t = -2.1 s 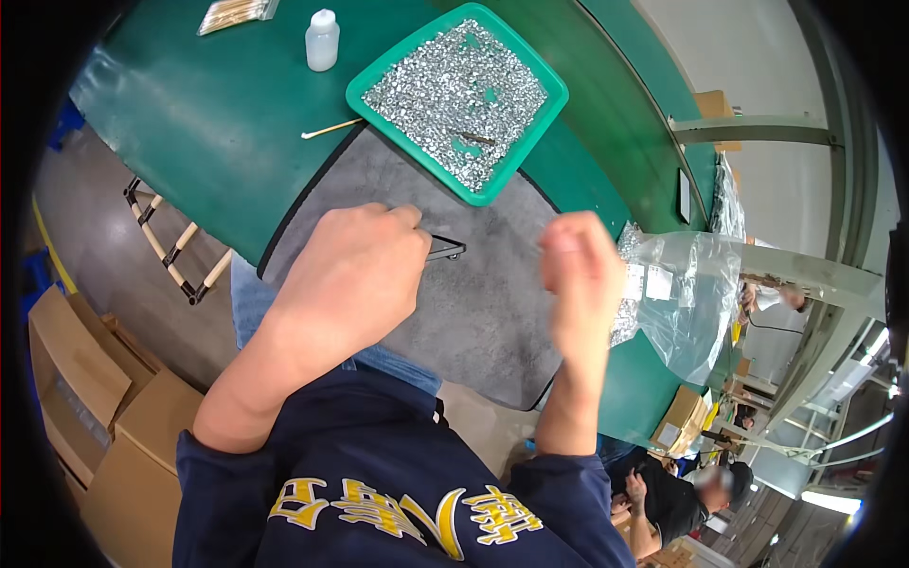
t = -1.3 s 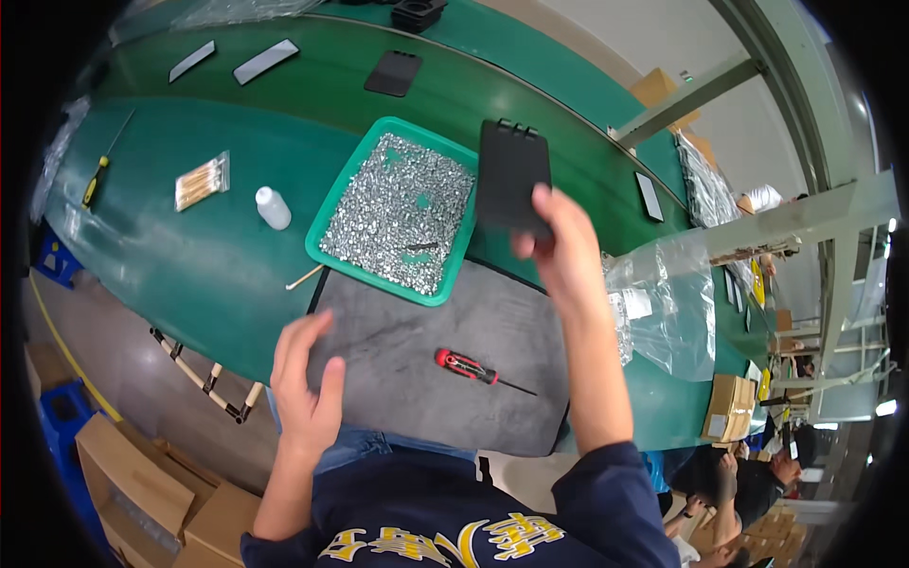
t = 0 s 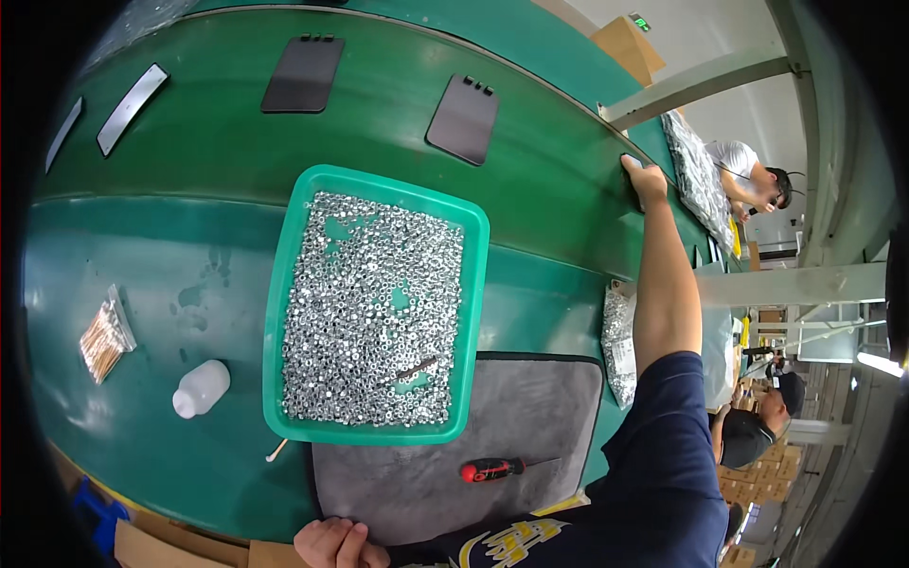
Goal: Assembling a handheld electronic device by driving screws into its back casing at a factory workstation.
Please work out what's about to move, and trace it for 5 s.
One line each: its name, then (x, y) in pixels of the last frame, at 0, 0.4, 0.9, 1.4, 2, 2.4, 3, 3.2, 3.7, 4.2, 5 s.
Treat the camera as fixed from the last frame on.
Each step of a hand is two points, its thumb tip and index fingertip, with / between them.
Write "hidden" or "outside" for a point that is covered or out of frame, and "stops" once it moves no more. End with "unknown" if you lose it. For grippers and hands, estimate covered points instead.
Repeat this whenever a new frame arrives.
black handheld device with hinge: (635, 166) (608, 120) outside (398, 529) (401, 519) (403, 513) (442, 561) outside outside (414, 559) outside
right hand: (620, 159)/(638, 175) (569, 101)/(588, 106) (412, 547)/(373, 527) (388, 542)/(358, 539) (397, 543)/(366, 541) (401, 548)/(371, 545) outside outside (420, 560)/(406, 552) (421, 531)/(402, 523) (472, 559)/(481, 549)

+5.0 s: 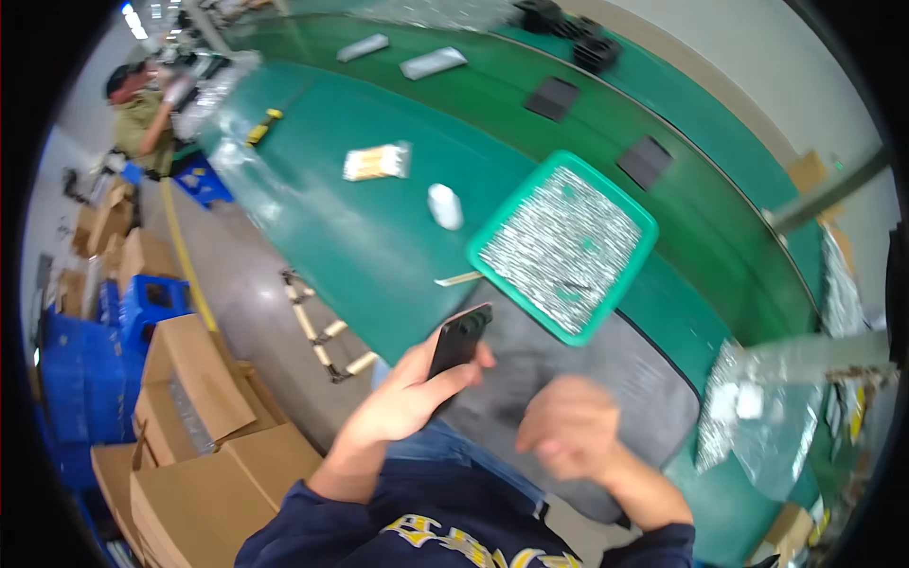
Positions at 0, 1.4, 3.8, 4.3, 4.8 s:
black handheld device with hinge: (454, 355) (520, 369) (533, 376) (522, 369) (527, 375)
red and black screwdriver: (583, 418) (583, 418) (583, 418) (567, 405) (636, 397)
left hand: (465, 375)/(489, 330) (505, 379)/(509, 371) (508, 388)/(515, 379) (502, 384)/(504, 379) (497, 385)/(502, 381)
right hand: (514, 436)/(522, 447) (576, 334)/(580, 323) (562, 387)/(568, 374) (553, 421)/(558, 391) (731, 409)/(687, 429)

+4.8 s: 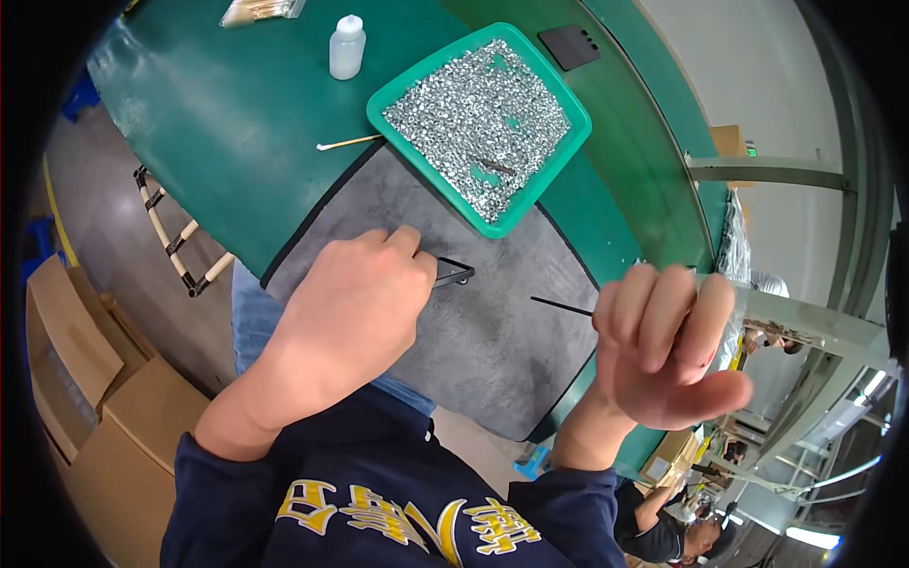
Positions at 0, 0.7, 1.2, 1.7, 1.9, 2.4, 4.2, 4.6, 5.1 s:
black handheld device with hinge: (436, 274) (443, 272) (443, 274) (441, 277) (443, 278) (452, 283) stops
red and black screwdriver: (604, 317) (561, 295) (545, 297) (557, 322) (529, 365) (463, 359) (478, 319) (534, 307) (551, 347)
left hand: (397, 288)/(402, 282) (399, 286)/(405, 281) (402, 289)/(404, 287) (400, 292)/(404, 290) (398, 291)/(403, 289) (406, 295)/(408, 297) (410, 294)/(407, 302) (408, 298)/(410, 296) (399, 293)/(406, 293)
right hand: (748, 353)/(686, 366) (737, 286)/(656, 360) (699, 285)/(630, 359) (679, 340)/(627, 392) (623, 442)/(561, 458) (448, 487)/(430, 473) (544, 455)/(502, 439) (681, 336)/(596, 380) (664, 394)/(597, 417)

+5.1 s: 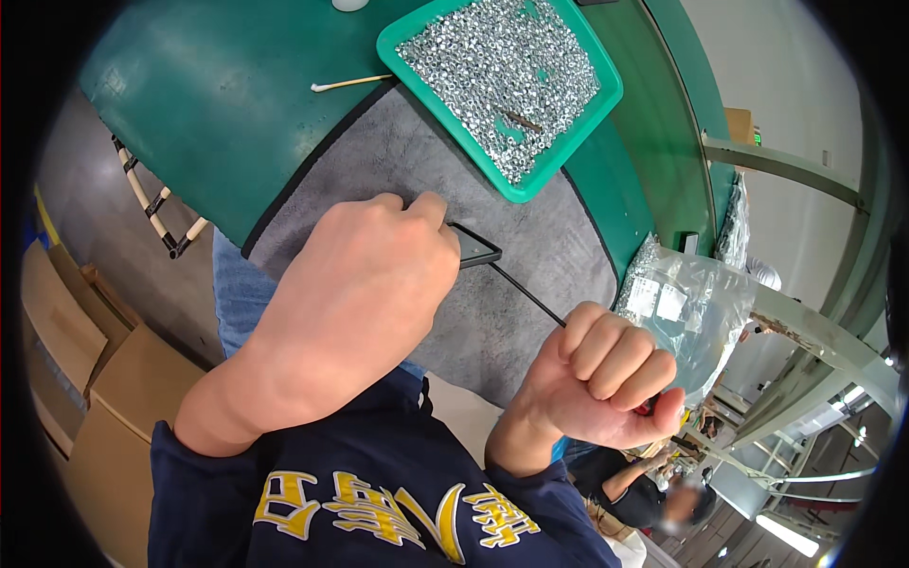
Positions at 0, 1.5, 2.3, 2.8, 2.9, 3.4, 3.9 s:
black handheld device with hinge: (464, 248) (469, 249) (426, 264) (386, 271) stops
red and black screwdriver: (571, 331) (504, 347) (480, 350) (440, 360) (434, 366) (395, 397) (396, 392)
left hand: (402, 263)/(411, 263) (411, 262)/(411, 266) (387, 282)/(416, 243) (359, 287)/(418, 236) (358, 288)/(417, 235) (353, 293)/(418, 236) (353, 294)/(419, 232)
right hand: (687, 397)/(617, 412) (579, 514)/(507, 467) (420, 535)/(443, 474) (452, 517)/(464, 460) (446, 514)/(461, 461) (358, 508)/(387, 485) (372, 502)/(402, 484)

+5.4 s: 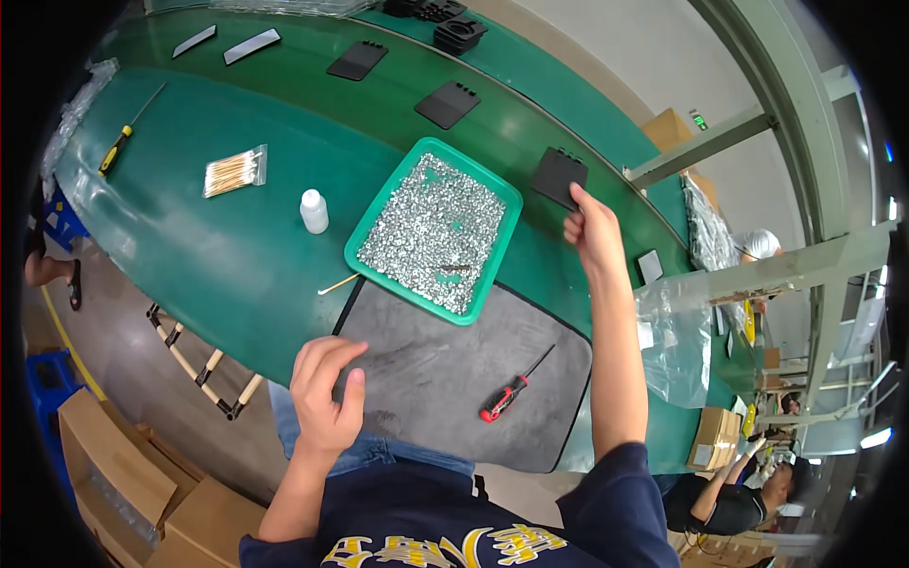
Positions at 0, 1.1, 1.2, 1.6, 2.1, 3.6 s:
black handheld device with hinge: (560, 177) (508, 154) stops
black handheld device with hinge: (649, 267) (652, 203) (652, 196) (395, 462) (399, 445) (433, 374)
left hand: (366, 378)/(367, 351) (383, 383)/(381, 361) (384, 383)/(380, 360) (349, 413)/(406, 401) (400, 479)/(430, 418) (413, 390)/(418, 384)
right hand: (579, 192)/(576, 210) (644, 206)/(640, 207) (644, 190)/(640, 186) (455, 485)/(409, 461) (475, 315)/(461, 297) (486, 318)/(479, 301)

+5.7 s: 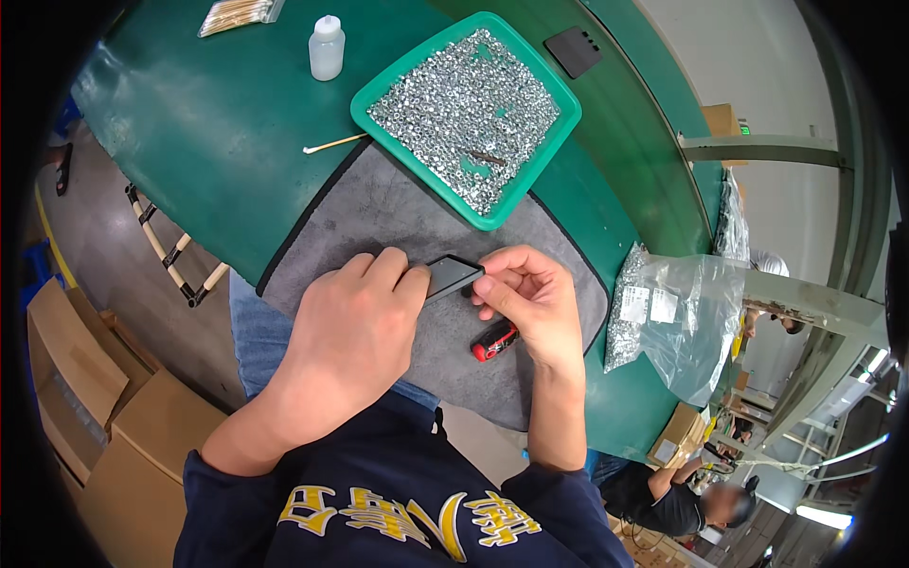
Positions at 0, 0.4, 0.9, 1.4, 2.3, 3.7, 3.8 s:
red and black screwdriver: (501, 337) (501, 337) (505, 339) (621, 314) (547, 277) (546, 345) (541, 354)
left hand: (392, 308)/(417, 280) (393, 308)/(417, 281) (388, 303)/(404, 286) (390, 283)/(405, 265) (389, 285)/(409, 266) (399, 289)/(402, 286) (400, 288)/(401, 287)
right hand: (475, 288)/(480, 272) (476, 287)/(478, 272) (488, 344)/(492, 319) (709, 387)/(670, 348) (701, 239)/(647, 339) (659, 393)/(592, 423) (644, 409)/(577, 435)

